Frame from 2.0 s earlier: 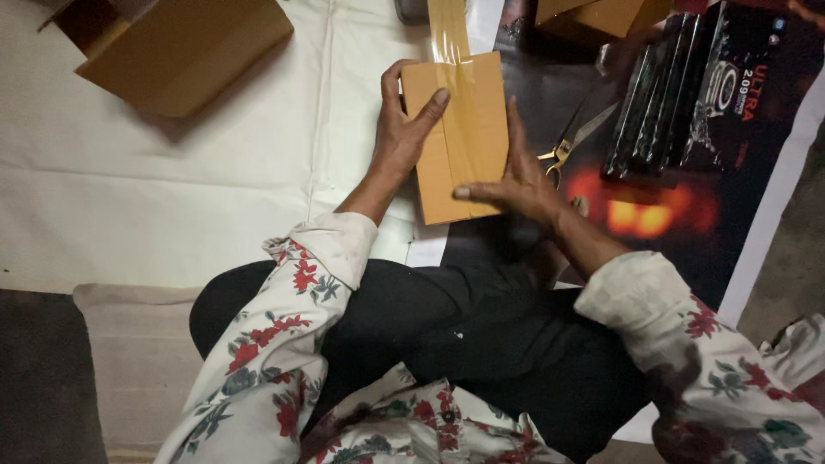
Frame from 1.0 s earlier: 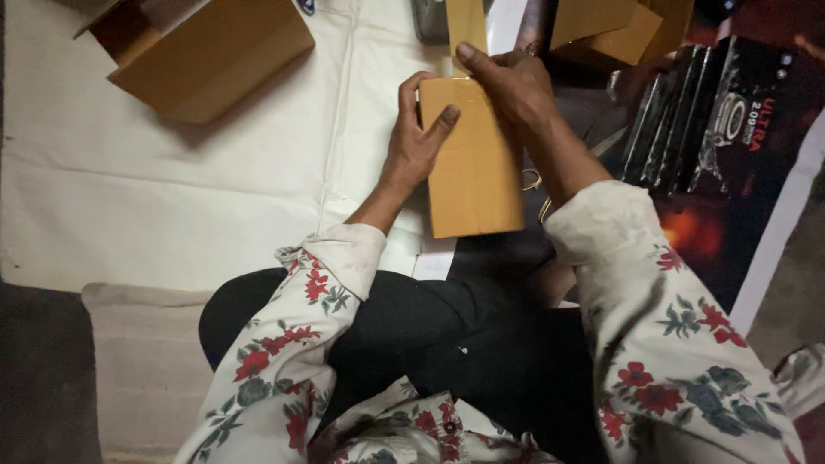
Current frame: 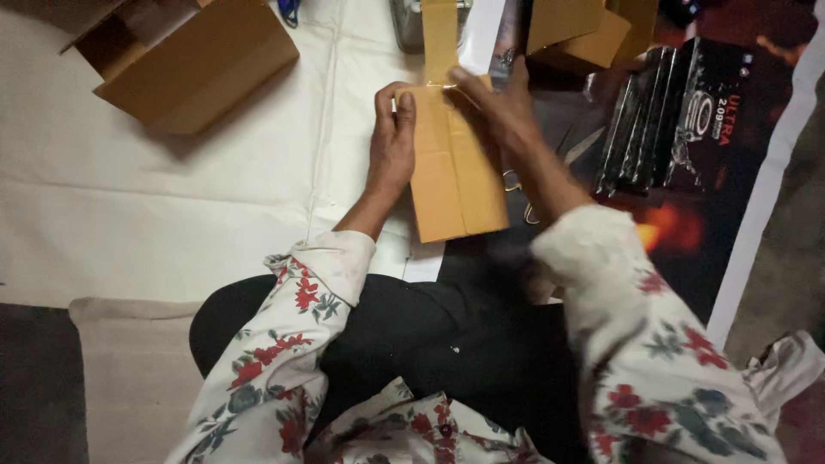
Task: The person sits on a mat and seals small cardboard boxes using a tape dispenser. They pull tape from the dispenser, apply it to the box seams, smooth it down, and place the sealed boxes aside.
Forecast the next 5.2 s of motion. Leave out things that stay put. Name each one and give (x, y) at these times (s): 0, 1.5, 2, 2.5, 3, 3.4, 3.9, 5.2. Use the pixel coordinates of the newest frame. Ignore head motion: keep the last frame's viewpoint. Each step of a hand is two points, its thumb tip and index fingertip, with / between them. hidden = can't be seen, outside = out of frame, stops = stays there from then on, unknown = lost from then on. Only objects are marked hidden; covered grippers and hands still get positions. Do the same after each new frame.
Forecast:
small cardboard box: (454, 160) (444, 167) (439, 173) (446, 174) (452, 172) (443, 165) (441, 168) (437, 174)
gold-handled scissors: (548, 174) (548, 174) (548, 174) (548, 174) (548, 174) (568, 172) (551, 197) (489, 65)
brown packing tape: (441, 39) (445, 32) (442, 32) (443, 26) (456, 25) (443, 21) (438, 17) (439, 13)
left hand: (407, 99)/(408, 94) (444, 97)/(451, 99) (435, 34)/(440, 73) (440, 30)/(449, 52) (466, 67)/(460, 79) (450, 60)/(447, 75) (449, 72)/(447, 76) (449, 82)/(449, 83)
right hand: (450, 89)/(529, 58) (448, 126)/(463, 101) (444, 135)/(461, 107) (452, 127)/(452, 103) (457, 123)/(467, 103) (530, 176)/(570, 181) (542, 192)/(539, 196) (523, 106)/(543, 98)

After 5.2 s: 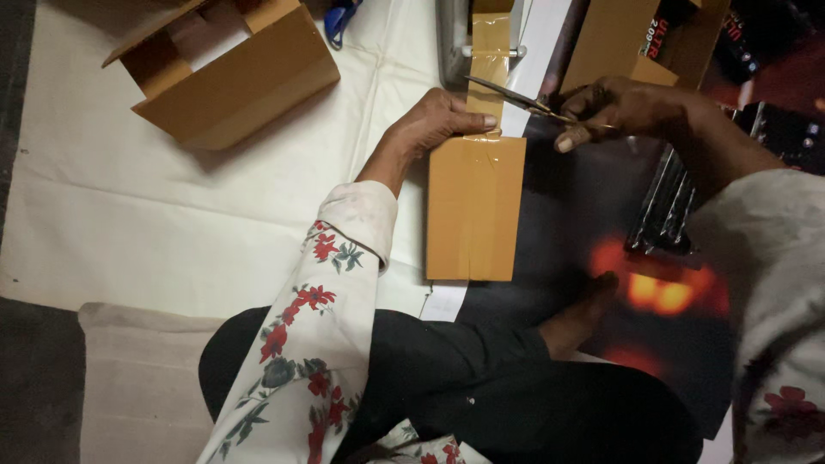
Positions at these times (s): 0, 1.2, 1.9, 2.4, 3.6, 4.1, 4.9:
small cardboard box: (474, 208) (505, 201) (541, 207) (538, 220) (537, 248) (535, 209) (530, 218)
gold-handled scissors: (541, 111) (571, 158) (656, 93) stops
brown packing tape: (489, 62) (529, 32) stops
left hand: (493, 123)/(491, 124) (517, 153)/(509, 152) (548, 195)/(541, 143) (540, 192)/(538, 163) (548, 293)/(573, 267) (436, 235)/(457, 243) (456, 210)/(463, 217)
right hand: (562, 149)/(581, 142) (589, 211)/(587, 171) (542, 239)/(552, 199) (552, 203)/(545, 202) (565, 232)/(534, 233) (564, 225)/(560, 211) (642, 195)/(613, 210)

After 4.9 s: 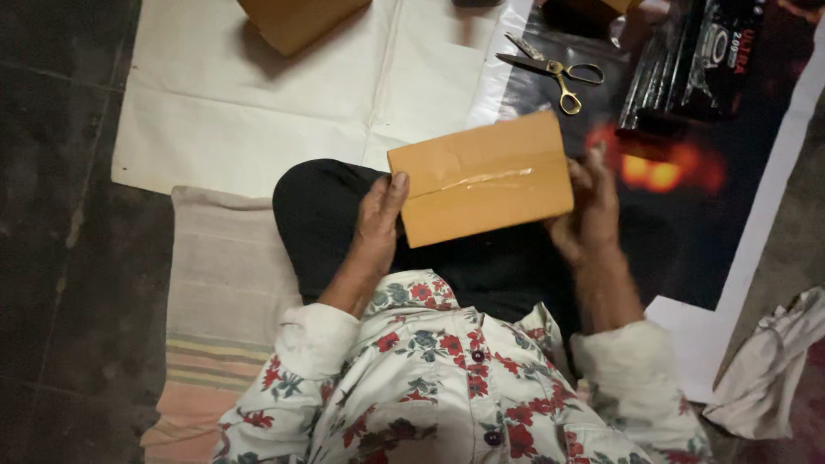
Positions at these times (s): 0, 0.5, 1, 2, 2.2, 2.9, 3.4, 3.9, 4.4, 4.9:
small cardboard box: (481, 178) (481, 165) (478, 174) (493, 184) (485, 179) (484, 174) (495, 120) (475, 91) (459, 76) (486, 84)
left hand: (400, 178)/(419, 177) (416, 116)/(417, 108) (448, 137)/(425, 125) (454, 145)/(438, 139) (460, 138)/(439, 141) (455, 132)/(436, 136) (357, 84)/(433, 82) (402, 85)/(404, 59) (406, 83)/(393, 61) (465, 134)/(447, 77)
right hand: (599, 151)/(574, 164) (540, 137)/(558, 129) (531, 138)/(572, 121) (456, 134)/(494, 86) (522, 124)/(572, 90) (546, 129)/(571, 118) (583, 99)/(565, 114) (554, 83)/(542, 72) (529, 112)/(528, 85) (510, 106)/(532, 44)

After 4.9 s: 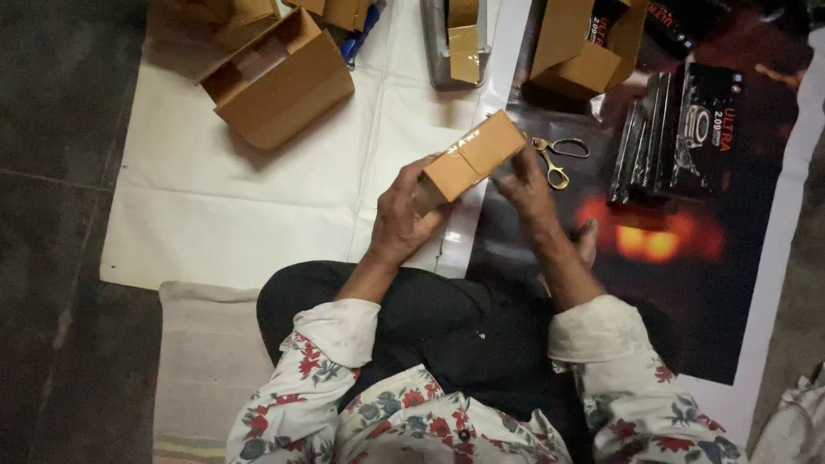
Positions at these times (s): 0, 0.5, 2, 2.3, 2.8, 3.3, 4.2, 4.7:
small cardboard box: (470, 160) (468, 173) (450, 109) (361, 103) (148, 81) (96, 70) (148, 44) (148, 44)
left hand: (454, 203)/(434, 155) (449, 214)/(446, 168) (419, 181)/(420, 166) (340, 175)/(339, 157) (149, 177)/(180, 164) (93, 122)/(110, 130) (400, 199)/(394, 194) (293, 77)/(227, 24)
right hand: (494, 178)/(510, 125) (511, 151)/(528, 125) (488, 190)/(477, 174) (469, 192)/(465, 190) (466, 196)/(462, 195) (475, 194)/(470, 194) (475, 196)/(477, 211) (470, 199)/(473, 204)

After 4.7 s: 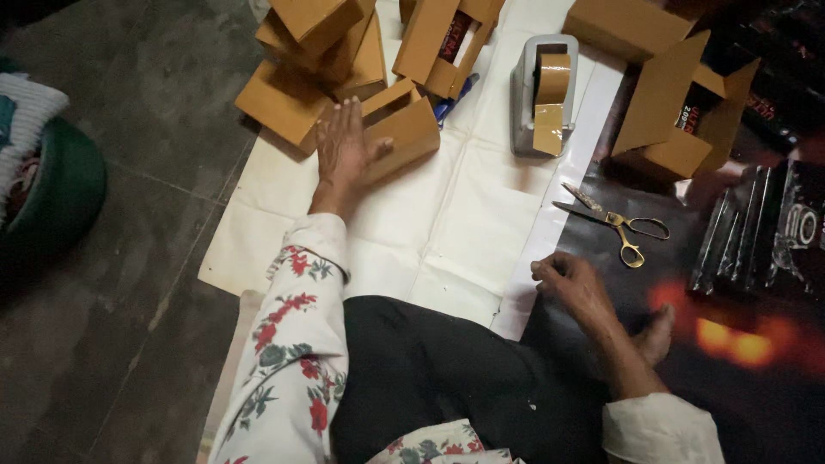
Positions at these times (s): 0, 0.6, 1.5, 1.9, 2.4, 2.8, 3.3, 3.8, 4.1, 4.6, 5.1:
small cardboard box: (445, 41) (445, 41) (470, 40) (570, 236) (542, 269) (545, 277) (544, 286) (543, 269) (545, 264) (538, 257) (539, 250)
left hand: (394, 142)/(353, 98) (432, 114)/(384, 53) (416, 102)/(417, 102) (490, 252)/(507, 234) (540, 252)/(535, 232) (546, 258)/(533, 238) (543, 250)/(541, 243) (549, 236)/(544, 225) (550, 232)/(541, 221) (549, 231)/(538, 220) (560, 233)/(550, 187)
right hand: (537, 265)/(538, 271) (533, 270)/(538, 275) (570, 239)/(553, 236) (610, 248)/(576, 224) (574, 258)/(554, 239) (556, 260)/(575, 239) (552, 259)/(560, 247) (545, 269)/(555, 238) (550, 264)/(556, 241) (607, 201)/(598, 208) (559, 160)/(559, 174)

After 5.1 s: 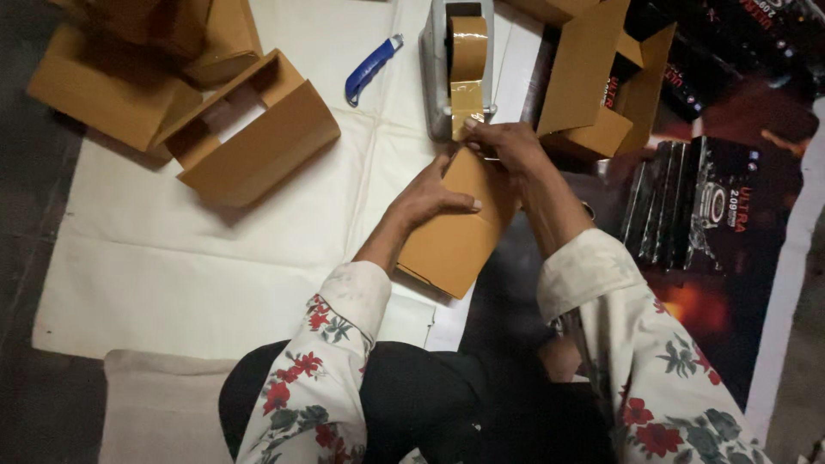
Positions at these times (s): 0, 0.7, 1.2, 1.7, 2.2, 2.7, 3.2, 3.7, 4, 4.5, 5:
small cardboard box: (458, 224) (453, 224) (457, 215) (479, 262) (473, 244) (471, 238) (471, 233) stops
brown packing tape: (467, 80) (461, 73) (459, 79) (472, 107) (443, 127) (439, 137) (432, 147) (430, 154) (429, 158) stops
left hand: (477, 207)/(463, 156) (472, 208)/(461, 146) (472, 193)/(458, 137) (487, 232)/(440, 189) (476, 215)/(457, 189) (477, 212)/(455, 191) (474, 208)/(444, 186) stops
right hand: (471, 125)/(471, 140) (475, 113)/(475, 121) (488, 109)/(487, 125) (498, 154)/(504, 165) (488, 165)/(496, 171) (485, 176)/(494, 189) (489, 174)/(496, 188) (486, 176)/(502, 186) (485, 175)/(501, 186) (484, 175)/(493, 188) (482, 176)/(487, 185)

